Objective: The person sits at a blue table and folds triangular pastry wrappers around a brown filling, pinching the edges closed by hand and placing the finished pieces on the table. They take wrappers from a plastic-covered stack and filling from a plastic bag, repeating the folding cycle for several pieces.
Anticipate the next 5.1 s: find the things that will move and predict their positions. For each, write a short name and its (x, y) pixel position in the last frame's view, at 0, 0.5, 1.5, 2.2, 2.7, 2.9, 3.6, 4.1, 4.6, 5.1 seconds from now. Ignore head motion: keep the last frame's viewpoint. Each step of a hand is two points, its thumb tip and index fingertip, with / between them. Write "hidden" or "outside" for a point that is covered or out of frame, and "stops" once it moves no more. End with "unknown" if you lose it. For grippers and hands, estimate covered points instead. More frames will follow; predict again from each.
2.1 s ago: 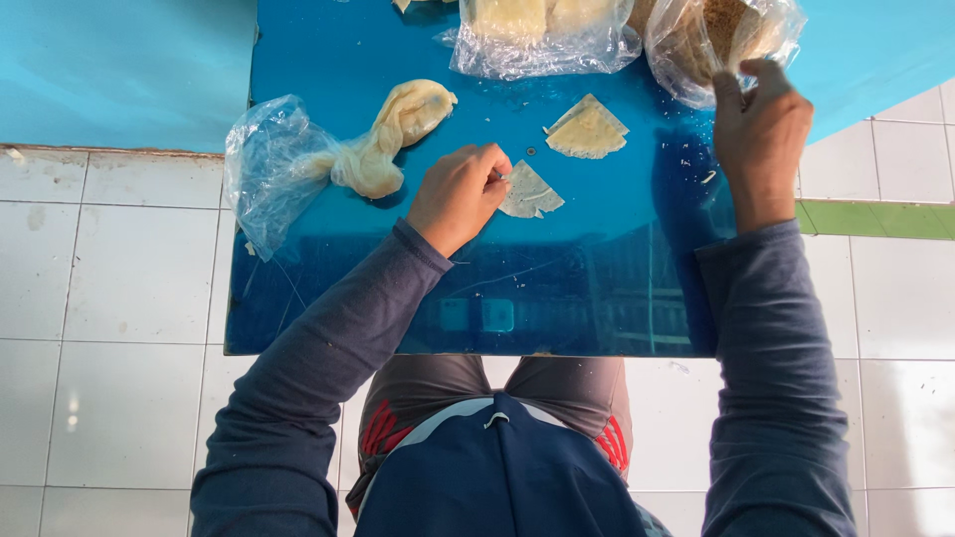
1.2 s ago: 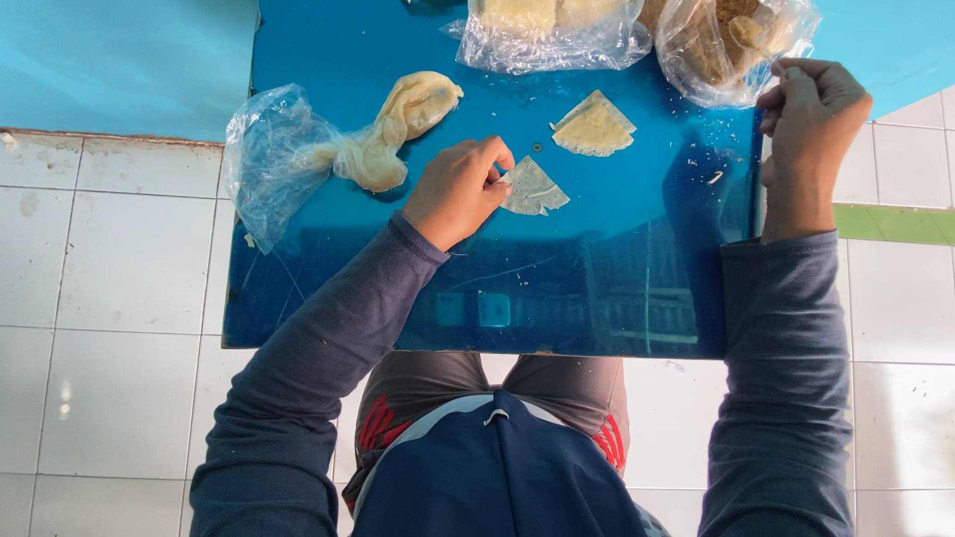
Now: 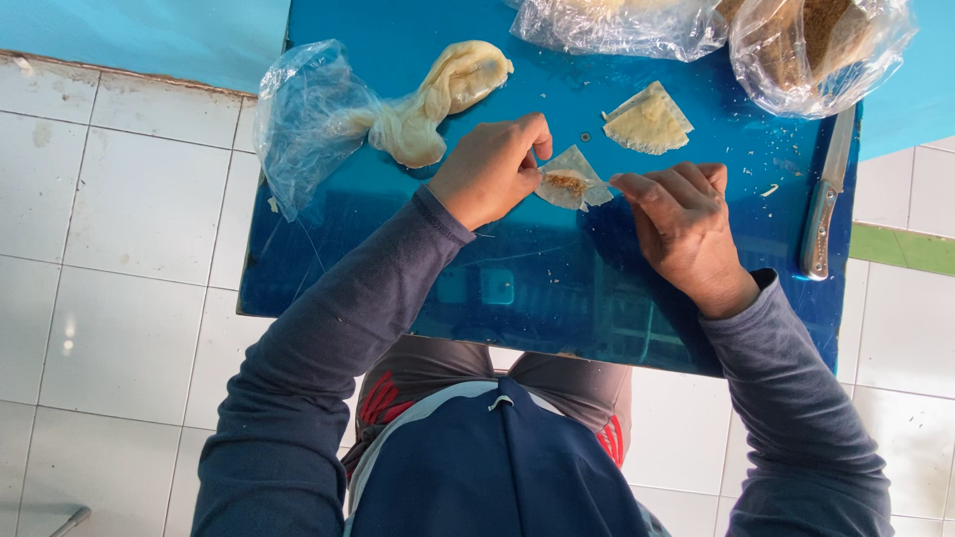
left hand: (540, 170)/(539, 150) (545, 170)/(549, 155) (562, 184)/(559, 160) (567, 190)/(560, 178) (559, 206)/(562, 188) (567, 184)/(565, 174) (571, 155)/(563, 149) (573, 177)/(555, 166) (563, 191)/(550, 177) (561, 172)/(546, 167)
right hand: (626, 194)/(614, 181) (900, 110)/(891, 82) (610, 194)/(608, 181) (582, 200)/(583, 185) (586, 194)/(584, 180) (577, 213)/(584, 181) (583, 178)/(591, 166) (581, 186)/(572, 180) (573, 182)/(574, 175) (572, 188)/(580, 177)

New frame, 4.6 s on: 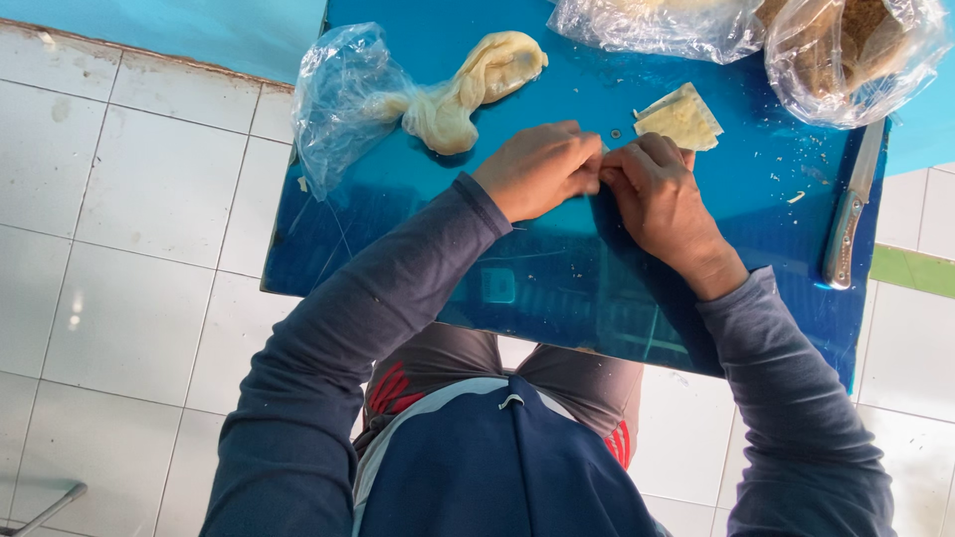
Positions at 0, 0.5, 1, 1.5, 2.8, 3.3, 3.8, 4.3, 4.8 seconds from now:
triangular pastry wrapper: (601, 161) (597, 159) (604, 160) (602, 155) (596, 134) (613, 137) hidden hidden hidden
left hand: (593, 185)/(582, 170) (592, 166)/(577, 161) (588, 165)/(576, 160) (593, 161)/(578, 151) (588, 103)/(577, 104) (588, 101)/(575, 99) (604, 118)/(594, 116) (605, 138)/(594, 136) (612, 143)/(594, 144)
right hand: (605, 175)/(607, 168) (604, 181)/(614, 171) (610, 181)/(619, 160) (613, 173)/(620, 148) (595, 168)/(609, 111) (617, 144)/(620, 133) (549, 380)/(547, 368) (663, 322)/(661, 287) (675, 144)/(681, 142)

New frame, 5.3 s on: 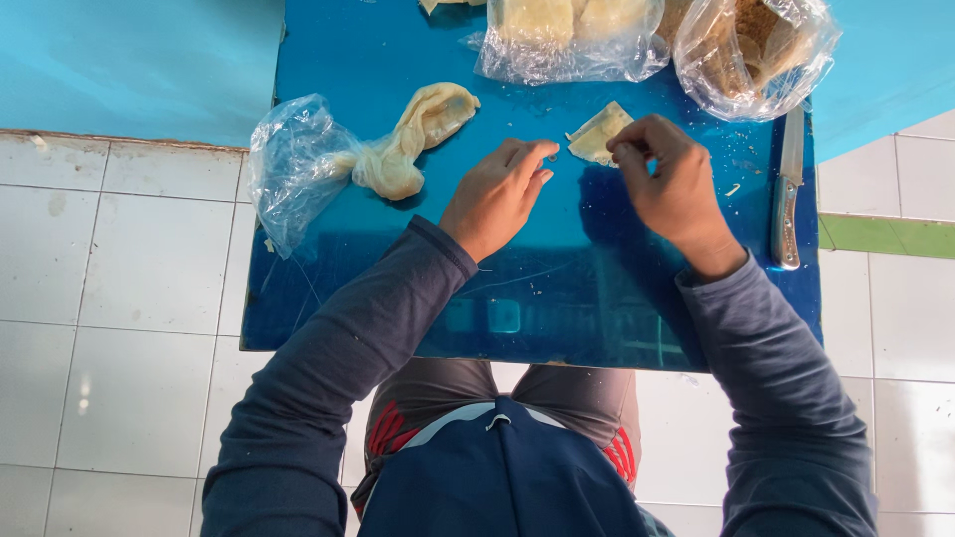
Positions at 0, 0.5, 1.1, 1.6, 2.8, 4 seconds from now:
triangular pastry wrapper: (601, 136) (612, 118) (603, 135) (692, 119) (556, 202) (549, 204)
small clear plastic spoon: hidden hidden hidden hidden (772, 83) (579, 187)
left hand: (547, 176)/(549, 149) (550, 176)/(554, 158) (551, 178)/(552, 161) (548, 175)/(552, 160) (541, 194)/(536, 186) (519, 186)/(517, 180)
right hand: (623, 148)/(622, 146) (590, 160)/(596, 139) (625, 134)/(625, 120) (717, 110)/(724, 99) (799, 86)/(796, 71) (626, 193)/(617, 186)

